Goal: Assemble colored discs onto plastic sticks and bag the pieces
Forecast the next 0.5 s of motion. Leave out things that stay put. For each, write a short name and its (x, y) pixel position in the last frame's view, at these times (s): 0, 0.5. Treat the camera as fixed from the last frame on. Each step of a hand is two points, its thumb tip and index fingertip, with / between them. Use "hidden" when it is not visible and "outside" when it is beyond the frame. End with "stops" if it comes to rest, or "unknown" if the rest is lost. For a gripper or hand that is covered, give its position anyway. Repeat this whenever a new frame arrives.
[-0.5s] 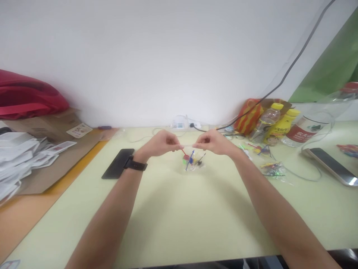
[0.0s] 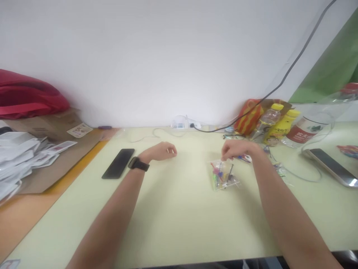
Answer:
left hand: (175, 157)/(176, 156) (185, 156)/(184, 157)

